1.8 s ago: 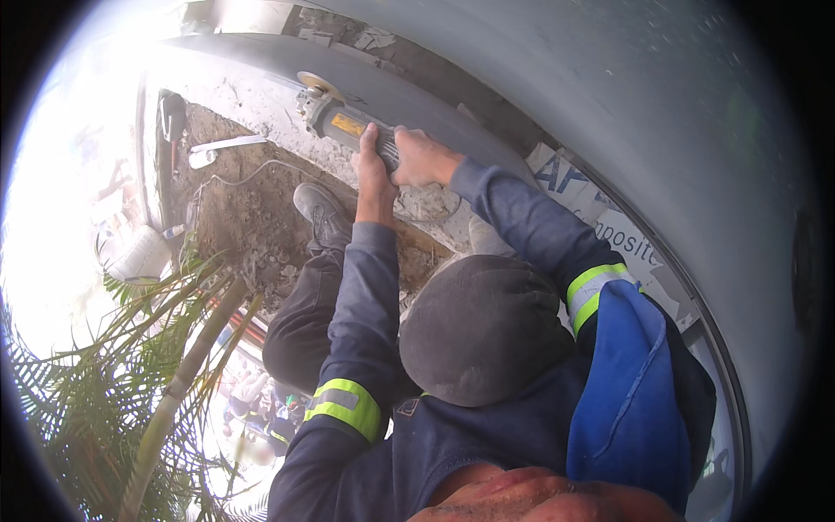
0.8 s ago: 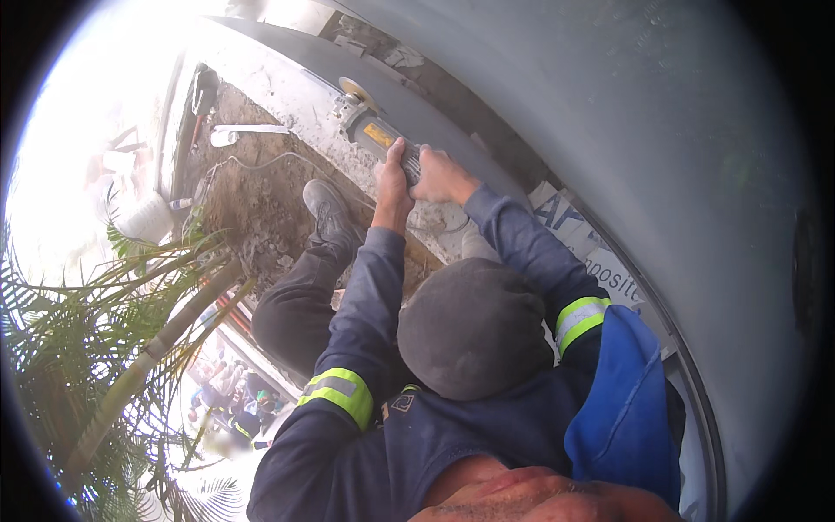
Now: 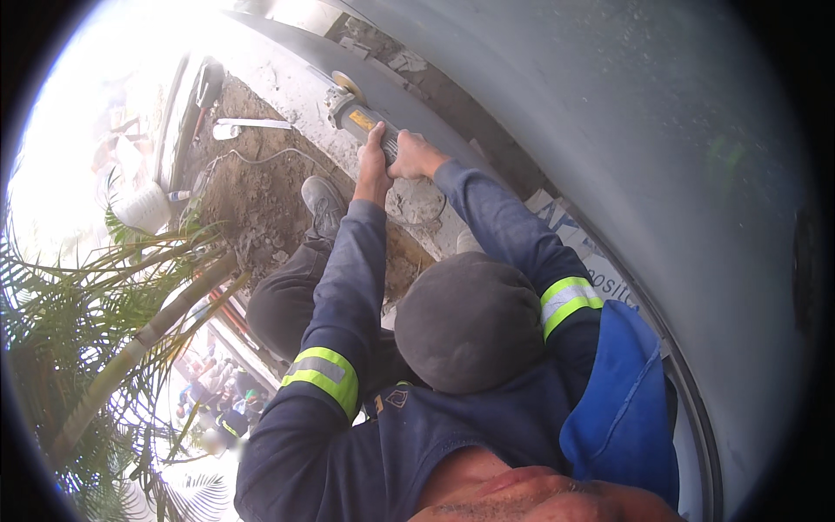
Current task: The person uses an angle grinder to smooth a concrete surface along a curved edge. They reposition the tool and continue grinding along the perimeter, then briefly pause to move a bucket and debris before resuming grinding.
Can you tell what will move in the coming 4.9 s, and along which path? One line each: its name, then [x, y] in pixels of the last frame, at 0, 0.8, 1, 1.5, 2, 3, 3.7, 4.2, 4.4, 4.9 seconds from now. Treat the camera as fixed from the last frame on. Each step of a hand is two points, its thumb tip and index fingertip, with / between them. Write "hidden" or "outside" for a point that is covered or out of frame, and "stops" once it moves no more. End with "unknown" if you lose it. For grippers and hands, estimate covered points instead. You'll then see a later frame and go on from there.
gray angle grinder with yellow label: [361, 121] [374, 127] [371, 126] [371, 126] [379, 133] [382, 138] [369, 130] [377, 137] [383, 142] [375, 136]
left hand: [380, 124]/[389, 125] [395, 133]/[402, 135] [392, 131]/[398, 132] [393, 128]/[400, 130] [401, 140]/[406, 141] [403, 144]/[409, 145] [390, 135]/[397, 137] [399, 143]/[406, 144] [405, 149]/[412, 150] [396, 143]/[403, 144]
right hand: [395, 174]/[404, 149] [408, 184]/[418, 158] [404, 181]/[412, 159] [407, 180]/[416, 162] [414, 191]/[424, 163] [417, 195]/[428, 168] [406, 184]/[414, 159] [413, 195]/[423, 169] [418, 202]/[431, 175] [411, 194]/[421, 168]

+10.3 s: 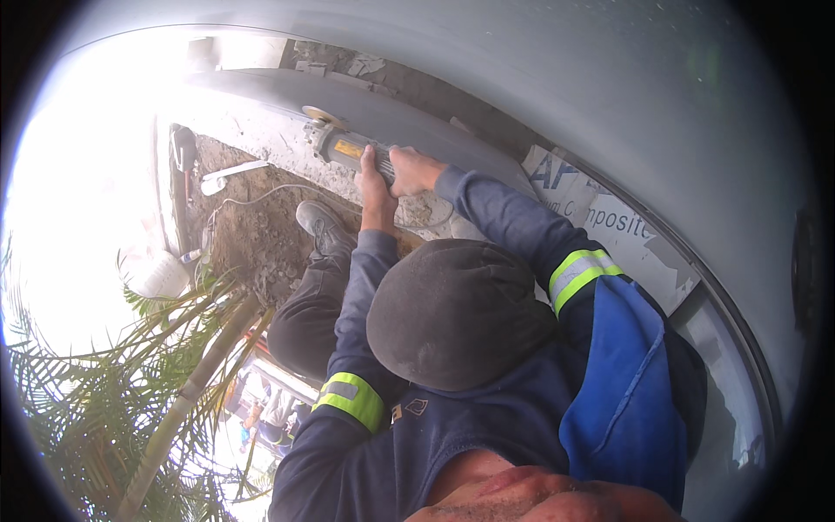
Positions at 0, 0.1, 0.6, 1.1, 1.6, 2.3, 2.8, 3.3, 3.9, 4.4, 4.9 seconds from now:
gray angle grinder with yellow label: [346, 149] [343, 147] [355, 151] [350, 149] [340, 145] [357, 150] [349, 148] [357, 150] [353, 151] [342, 148] [361, 157]
left hand: [367, 148]/[378, 147] [364, 146]/[376, 145] [379, 154]/[389, 154] [373, 151]/[384, 149] [361, 144]/[373, 143] [383, 153]/[391, 151] [372, 147]/[378, 145] [377, 150]/[385, 148] [375, 152]/[383, 150] [364, 147]/[374, 146] [386, 158]/[393, 156]
right hand: [398, 193]/[400, 164] [394, 191]/[397, 163] [410, 201]/[412, 170] [404, 195]/[407, 167] [392, 189]/[396, 163] [410, 194]/[413, 165] [398, 189]/[400, 160] [407, 194]/[410, 165] [407, 196]/[408, 168] [394, 191]/[396, 164] [417, 204]/[421, 176]

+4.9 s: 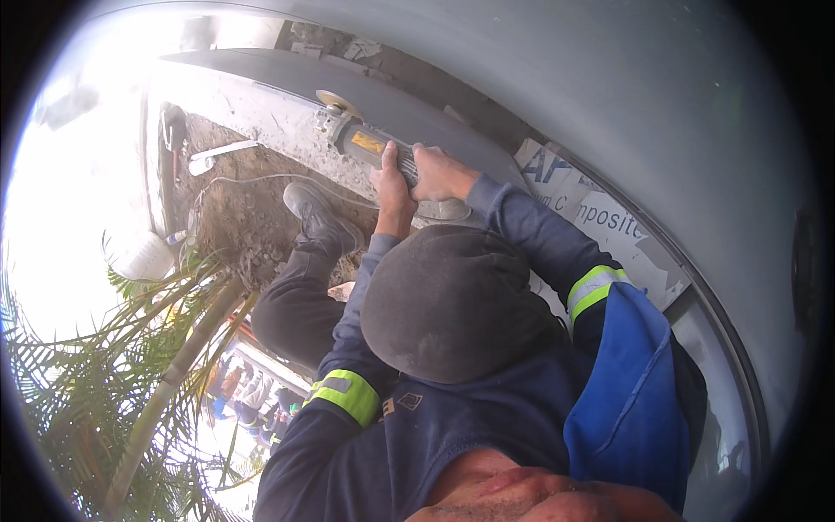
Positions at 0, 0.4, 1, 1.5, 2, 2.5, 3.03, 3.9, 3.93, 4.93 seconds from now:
gray angle grinder with yellow label: [364, 142] [359, 138] [348, 133] [372, 144] [358, 137] [359, 133] [375, 138] [361, 145] [365, 146] [355, 137]
left hand: [389, 145]/[396, 144] [380, 140]/[391, 139] [367, 134]/[380, 133] [394, 146]/[404, 146] [382, 139]/[390, 139] [383, 133]/[392, 132] [403, 142]/[404, 140] [387, 146]/[393, 144] [388, 147]/[395, 146] [379, 138]/[387, 138]
right hand: [418, 194]/[423, 165] [413, 188]/[415, 159] [398, 181]/[402, 154] [426, 195]/[429, 165] [411, 186]/[414, 158] [409, 179]/[412, 152] [419, 189]/[426, 159] [417, 193]/[420, 164] [419, 195]/[422, 165] [406, 185]/[410, 160]

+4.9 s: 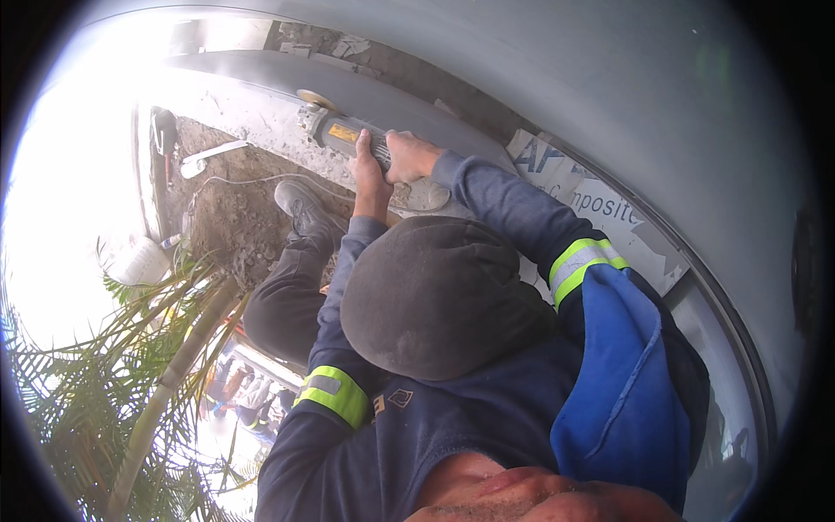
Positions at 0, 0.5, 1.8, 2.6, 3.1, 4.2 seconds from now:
gray angle grinder with yellow label: [341, 133] [361, 142] [362, 145] [344, 136] [366, 145] [364, 143]
left hand: [364, 132]/[374, 132] [384, 142]/[394, 142] [385, 144]/[394, 144] [367, 134]/[378, 135] [390, 145]/[399, 145] [392, 142]/[400, 147]
right hand: [394, 179]/[397, 154] [418, 189]/[420, 161] [419, 190]/[418, 161] [398, 180]/[401, 153] [423, 193]/[424, 163] [408, 199]/[425, 163]

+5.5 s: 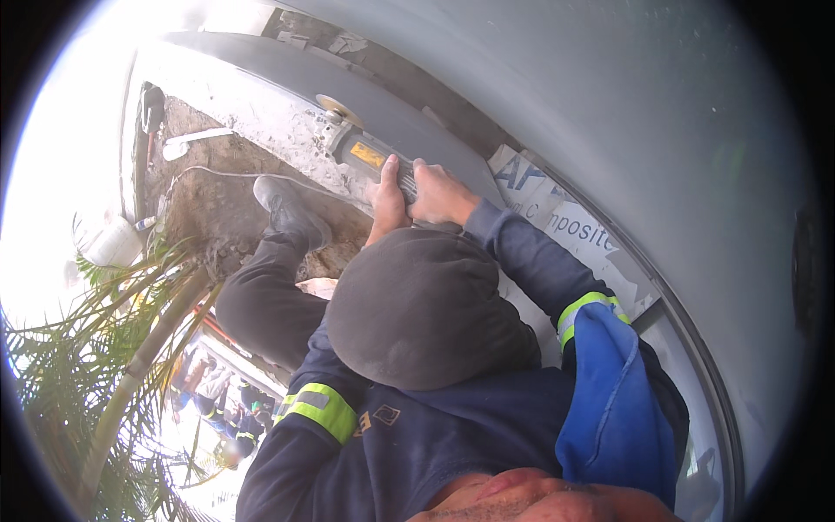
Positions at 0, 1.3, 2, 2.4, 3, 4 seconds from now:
gray angle grinder with yellow label: [364, 154] [365, 154] [352, 146] [346, 144] [371, 156] [356, 148]
left hand: [389, 159]/[394, 158] [390, 157]/[395, 156] [376, 149]/[384, 149] [375, 147]/[383, 146] [396, 161]/[397, 158] [380, 150]/[388, 151]
right hand: [415, 210]/[420, 180] [415, 208]/[421, 181] [401, 200]/[408, 173] [401, 197]/[406, 169] [424, 210]/[428, 184] [406, 201]/[411, 173]

